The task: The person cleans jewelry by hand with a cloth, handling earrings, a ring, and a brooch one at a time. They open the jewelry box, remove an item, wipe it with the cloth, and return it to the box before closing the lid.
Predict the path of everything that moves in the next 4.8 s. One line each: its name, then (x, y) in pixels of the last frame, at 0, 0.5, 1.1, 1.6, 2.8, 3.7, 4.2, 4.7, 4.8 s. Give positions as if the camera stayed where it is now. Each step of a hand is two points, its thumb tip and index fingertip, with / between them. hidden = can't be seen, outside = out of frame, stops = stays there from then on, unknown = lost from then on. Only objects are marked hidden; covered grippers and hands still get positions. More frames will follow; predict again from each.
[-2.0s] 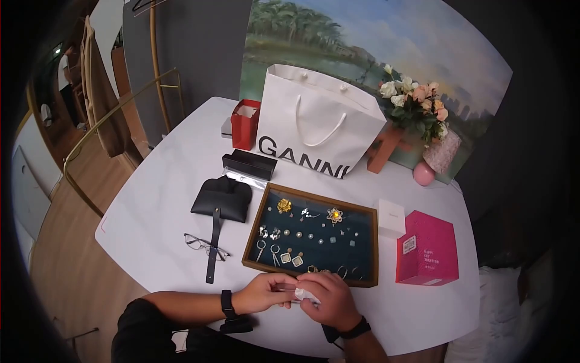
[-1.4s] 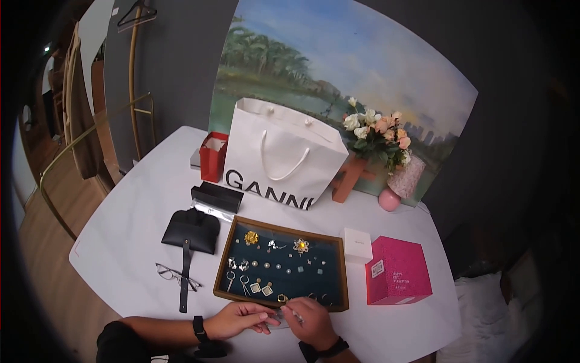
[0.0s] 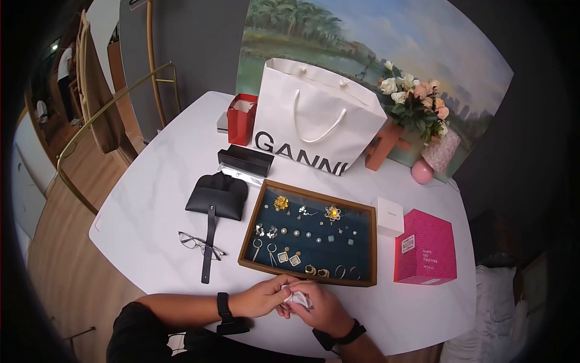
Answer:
white cleaning cloth: (297, 299) (304, 298) (308, 293) (342, 279) (335, 279) (338, 276) (349, 267) (309, 288) (309, 285)
clear pink-framed glasses: (296, 305) (300, 310) (304, 306) (293, 286) (205, 265) stops
dark-framed glasses: (202, 245) (202, 245) (202, 245) (202, 245) (202, 245) (194, 222) (317, 279) (293, 298) (290, 296)
left hand: (291, 290)/(300, 287) (291, 288)/(302, 284) (292, 290)/(303, 283) (265, 287)/(280, 275) (186, 249)/(193, 232) (192, 230)/(189, 224) (304, 293)/(305, 286) (295, 285)/(305, 295) (294, 278)/(303, 290)
right hand: (290, 304)/(292, 288) (298, 298)/(300, 288) (301, 294)/(298, 282) (352, 261)/(348, 260) (339, 265)/(337, 262) (339, 265)/(338, 261) (371, 256)/(360, 250) (311, 294)/(307, 285) (310, 294)/(306, 284)

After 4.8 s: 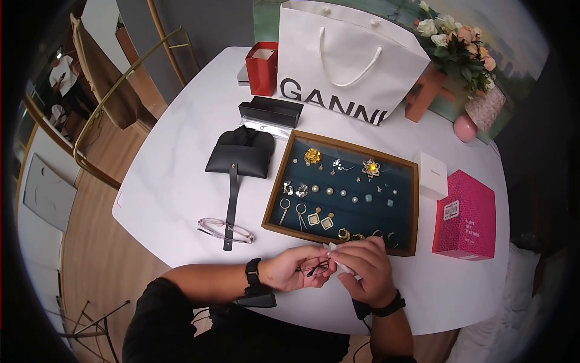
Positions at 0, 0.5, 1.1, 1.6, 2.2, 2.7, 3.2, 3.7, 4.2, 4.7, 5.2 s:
white cleaning cloth: (339, 258) (335, 247) (326, 251) (347, 237) (345, 236) (323, 249) (354, 231) (322, 250) (336, 300) (331, 296) (335, 291)
dark-framed glasses: (318, 267) (316, 265) (311, 272) (323, 268) (325, 268) (343, 247) (330, 267) (343, 242) (340, 253) (240, 198) (243, 202)
left hand: (324, 246)/(333, 261) (316, 229)/(336, 258) (311, 228)/(342, 255) (309, 229)/(346, 262) (307, 223)/(347, 254) (307, 224)/(346, 245) (311, 223)/(352, 258) (304, 216)/(348, 245) (330, 268)/(329, 267) (231, 208)/(230, 203) (249, 207)/(248, 193)
right hand: (340, 268)/(335, 257) (337, 264)/(332, 257) (323, 275)/(317, 268) (343, 258)/(338, 253) (341, 260)/(337, 253) (315, 280)/(310, 273) (356, 248)/(352, 241) (318, 276)/(313, 272) (318, 308)/(310, 297) (312, 292)/(303, 280) (320, 271)/(314, 258)

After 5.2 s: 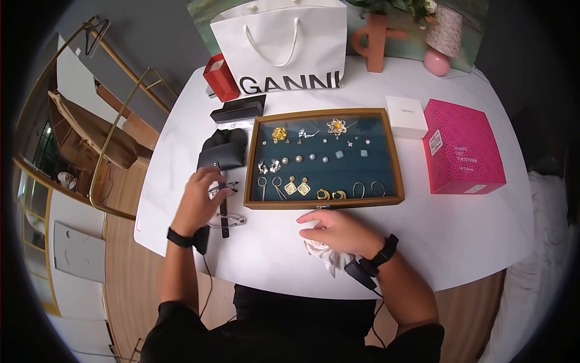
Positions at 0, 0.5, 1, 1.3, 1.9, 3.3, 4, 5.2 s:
white cleaning cloth: (326, 253) (301, 257) (304, 271) (305, 271) (304, 273) (305, 274) (304, 271) (306, 238)
wood-framed glass jewelry box lid: (324, 156) (324, 156) (324, 156) (324, 156) (326, 154) (318, 86) (309, 68) (309, 68)
hoop earring with dangling bars: (263, 186) (263, 186) (263, 186) (263, 186) (263, 186) (263, 186) (263, 186) (290, 197)
left hand: (228, 192)/(224, 180) (294, 214)/(305, 190) (336, 217)/(347, 208) (339, 217)/(353, 205) (342, 218)/(353, 205) (300, 89)/(330, 82) (277, 118)/(282, 91) (282, 195)/(277, 192)
right hand: (302, 235)/(300, 225) (294, 229)/(287, 225) (281, 244)/(275, 250) (281, 247)/(274, 247) (278, 249)/(272, 258) (279, 255)/(271, 253) (280, 252)/(271, 249) (307, 216)/(298, 206)

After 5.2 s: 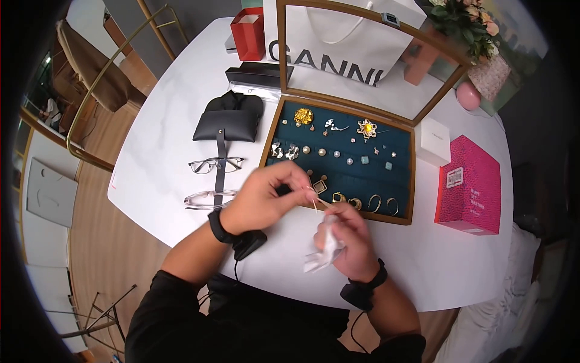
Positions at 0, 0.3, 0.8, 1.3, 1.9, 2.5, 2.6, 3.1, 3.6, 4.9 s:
white cleaning cloth: (326, 248) (358, 238) (335, 222) (324, 228) (332, 221) (337, 220) stops
hoop earring with dangling bars: (313, 197) (330, 226) hidden hidden (305, 188) (324, 203) (326, 205) (325, 207) hidden hidden
left hand: (309, 196)/(305, 191) (330, 226)/(329, 220) (327, 224)/(331, 216) (321, 214)/(323, 210) (299, 176)/(305, 179) (322, 208)/(331, 199) (322, 209)/(332, 201) (323, 203)/(331, 196) (322, 220)/(331, 198) (284, 171)/(286, 169)
right hand: (333, 225)/(324, 211) (388, 206)/(384, 199) (327, 236)/(337, 200) (324, 224)/(324, 214) (332, 214)/(333, 206) (326, 217)/(330, 206) (328, 217)/(331, 207) (329, 218)/(332, 207) (328, 217)/(336, 201) (331, 208)/(334, 206)

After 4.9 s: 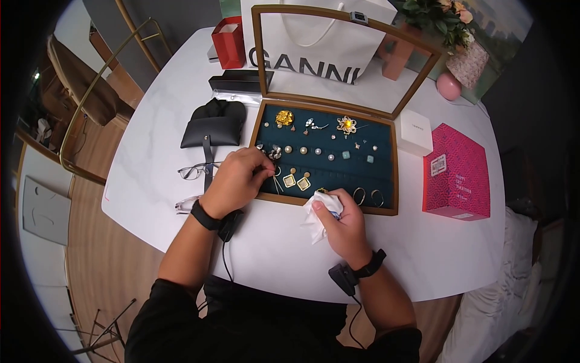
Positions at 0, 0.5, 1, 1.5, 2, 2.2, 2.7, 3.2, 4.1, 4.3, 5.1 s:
hoop earring with dangling bars: (276, 176) (276, 176) (276, 176) (291, 177) (305, 204) (306, 201) (293, 197) (314, 204) hidden hidden (305, 206)
left hand: (267, 172)/(268, 169) (265, 169)/(265, 162) (271, 174)/(273, 160) (284, 178)/(286, 175) (305, 204)/(307, 201) (302, 203)/(301, 201) (293, 189)/(296, 187) (306, 205)/(311, 205) (309, 219)/(307, 218) (303, 205)/(301, 202) (298, 213)/(295, 206)
right hand: (315, 203)/(318, 202) (313, 205)/(317, 202) (313, 205)/(317, 202) (312, 206)/(318, 198) (304, 218)/(310, 210) (304, 218)/(310, 213) (302, 221)/(309, 211) (304, 216)/(318, 191) (312, 213)/(318, 202) (315, 209)/(321, 201) (314, 211)/(315, 200)

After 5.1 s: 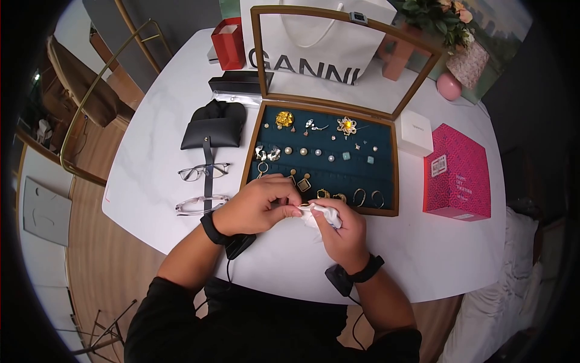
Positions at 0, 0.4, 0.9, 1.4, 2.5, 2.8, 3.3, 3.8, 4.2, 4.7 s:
hoop earring with dangling bars: (304, 208) (304, 201) (282, 179) (277, 186) (283, 174) stops
gold square drop earring: (292, 177) (292, 177) (292, 177) (292, 177) (292, 177) (293, 182) (301, 176) (312, 203) stops
left hand: (298, 214)/(295, 207) (296, 207)/(291, 201) (282, 181)/(277, 178) (278, 177)/(279, 169) (283, 176)/(286, 168) (291, 175)/(292, 167) (291, 167)/(295, 168) (307, 200)/(309, 197) (300, 195)/(304, 190) (303, 197)/(307, 194)
right hand: (314, 212)/(315, 202) (317, 208)/(318, 199) (314, 211)/(314, 201) (311, 212)/(311, 202) (308, 215)/(309, 205) (305, 216)/(306, 206) (309, 215)/(309, 205) (302, 218)/(320, 187) (306, 213)/(322, 187) (307, 211)/(320, 187)

